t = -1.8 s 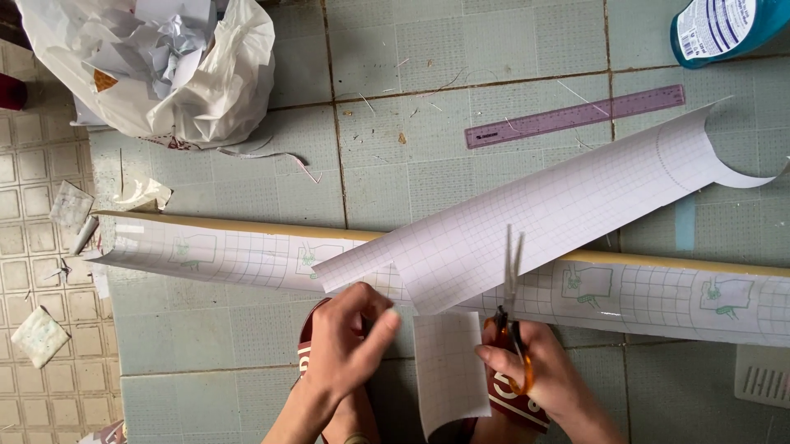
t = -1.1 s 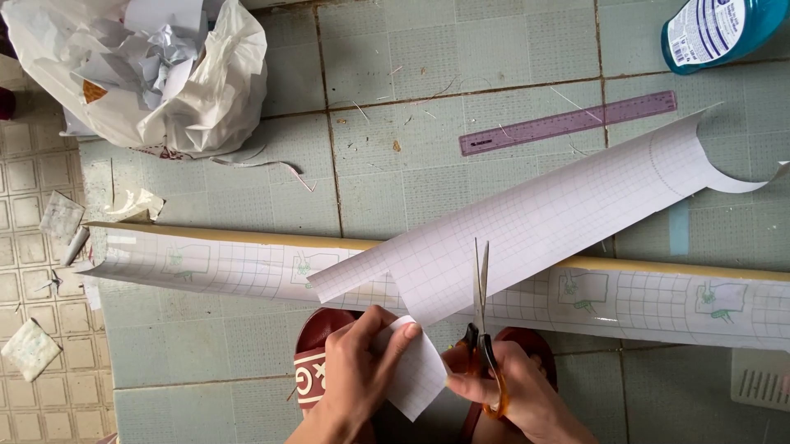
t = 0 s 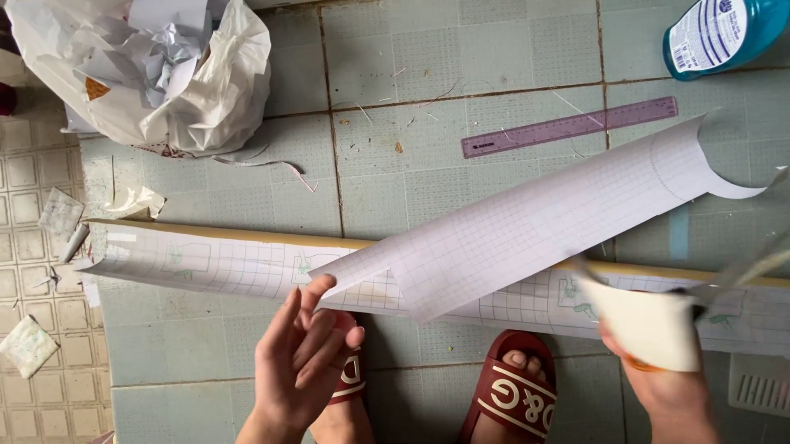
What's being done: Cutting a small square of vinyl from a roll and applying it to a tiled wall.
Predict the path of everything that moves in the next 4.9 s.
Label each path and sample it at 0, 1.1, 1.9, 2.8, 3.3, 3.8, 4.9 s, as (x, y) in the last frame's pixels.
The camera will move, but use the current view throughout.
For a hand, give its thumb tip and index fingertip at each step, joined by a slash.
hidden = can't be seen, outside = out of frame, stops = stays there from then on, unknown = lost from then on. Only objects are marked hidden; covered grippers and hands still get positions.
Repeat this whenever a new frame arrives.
small marble-patterned vinyl square: (642, 326) (407, 353) (408, 323) (402, 304) (381, 290) hidden hidden
orange-handled scissors: (706, 294) (458, 403) (478, 345) (542, 160) hidden hidden hidden
left hand: (305, 298)/(337, 288) (387, 315)/(410, 337) (394, 307)/(406, 315) (403, 328)/(378, 264) (359, 298)/(362, 293) unknown
right hand: (637, 314)/(618, 323) (467, 419)/(438, 398) (448, 361)/(458, 363) (513, 215)/(543, 190) (450, 149)/(444, 130) unknown

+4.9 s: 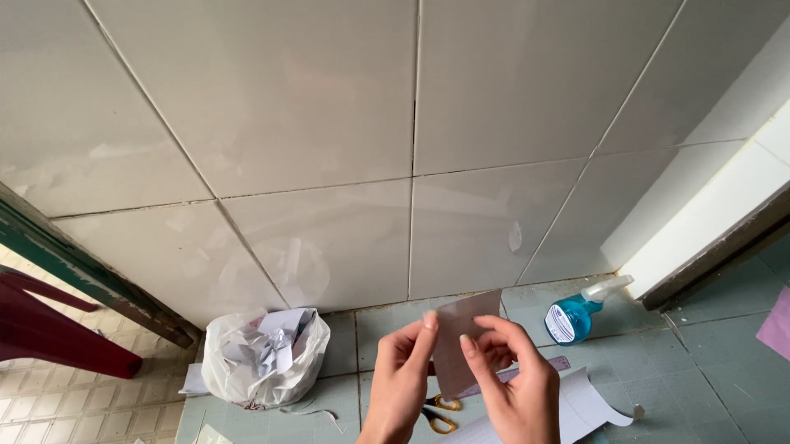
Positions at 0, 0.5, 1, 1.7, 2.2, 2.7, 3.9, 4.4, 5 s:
small marble-patterned vinyl square: (464, 339) (483, 325) (465, 307) (442, 323) (443, 327) stops
left hand: (432, 314)/(442, 358) (490, 353)/(494, 371) (466, 335)/(481, 332) (479, 354)/(487, 358) (477, 352)/(490, 354) (475, 352)/(488, 353) (479, 352)/(489, 354) (485, 352)/(490, 361) (484, 352)/(487, 362)
right hand: (467, 343)/(477, 326) (483, 333)/(502, 360) (488, 340)/(476, 320) (487, 348)/(466, 347) (486, 347)/(468, 350) (486, 348)/(469, 350) (490, 347)/(470, 351) (491, 343)/(471, 357) (489, 348)/(471, 358)

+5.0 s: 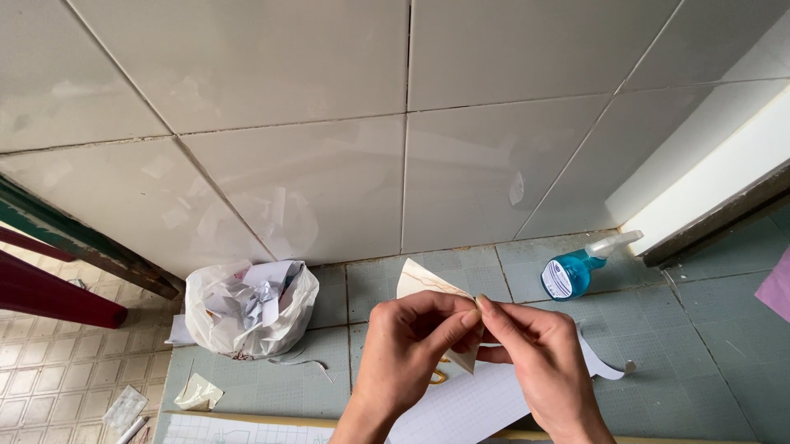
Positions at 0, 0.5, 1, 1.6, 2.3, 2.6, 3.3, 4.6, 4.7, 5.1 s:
right hand: (483, 307)/(462, 318) (486, 303)/(462, 318) (482, 310)/(460, 326) (482, 309)/(461, 325) (482, 311)/(457, 325) (483, 311)/(459, 325) (483, 311)/(461, 322) (485, 312)/(466, 336) (494, 307)/(465, 314) (481, 319)/(481, 300)

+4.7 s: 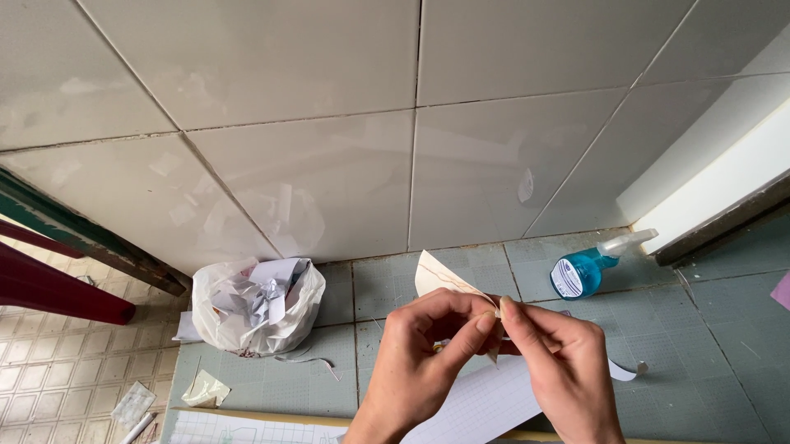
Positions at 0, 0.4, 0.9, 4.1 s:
small marble-patterned vinyl square: (451, 284) (443, 282) (456, 284) (377, 231)
left hand: (494, 318)/(501, 325) (492, 315)/(496, 324) (493, 316)/(496, 328) (370, 252)/(372, 257)
right hand: (510, 307)/(480, 314) (496, 320)/(496, 300) (521, 313)/(509, 304) (272, 295)/(247, 284)

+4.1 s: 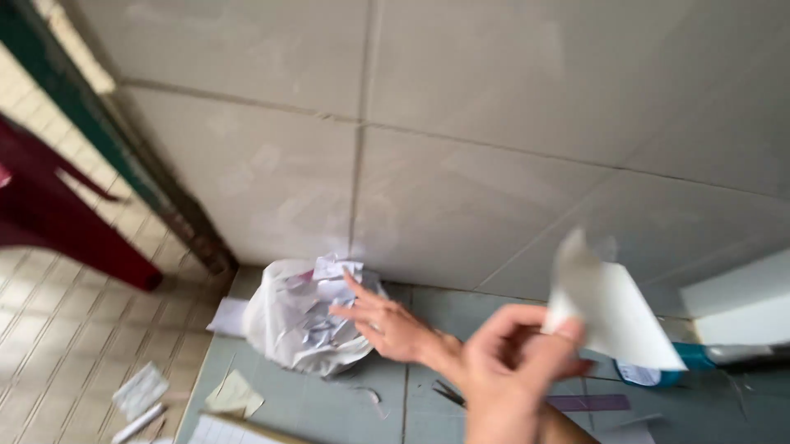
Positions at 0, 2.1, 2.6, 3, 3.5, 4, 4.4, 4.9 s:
small marble-patterned vinyl square: (607, 308) (549, 285) outside hidden hidden hidden hidden hidden
left hand: (598, 332)/(586, 334) (510, 295)/(507, 302) unknown
right hand: (353, 311)/(329, 293) (351, 337)/(359, 323) unknown

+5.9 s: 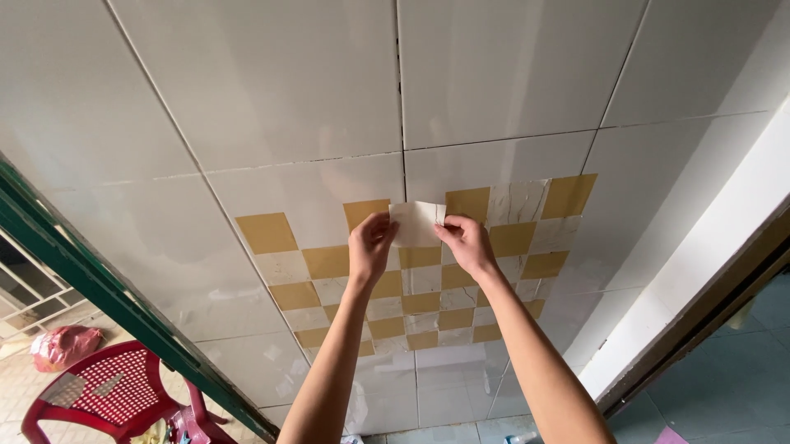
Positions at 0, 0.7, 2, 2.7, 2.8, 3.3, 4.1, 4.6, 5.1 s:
left hand: (399, 224)/(396, 213) (396, 211)/(384, 208) (395, 212)/(381, 213) (397, 214)/(380, 215) (399, 213)/(378, 210) (402, 223)/(402, 198) (407, 226)/(404, 197) (429, 231)/(438, 208) (407, 227)/(409, 201)
right hand: (433, 229)/(434, 226) (437, 214)/(447, 201) (439, 208)/(442, 205) (440, 209)/(442, 205) (440, 208)/(443, 205) (440, 210)/(443, 207) (455, 218)/(461, 218) (453, 229)/(448, 205) (428, 228)/(424, 201)

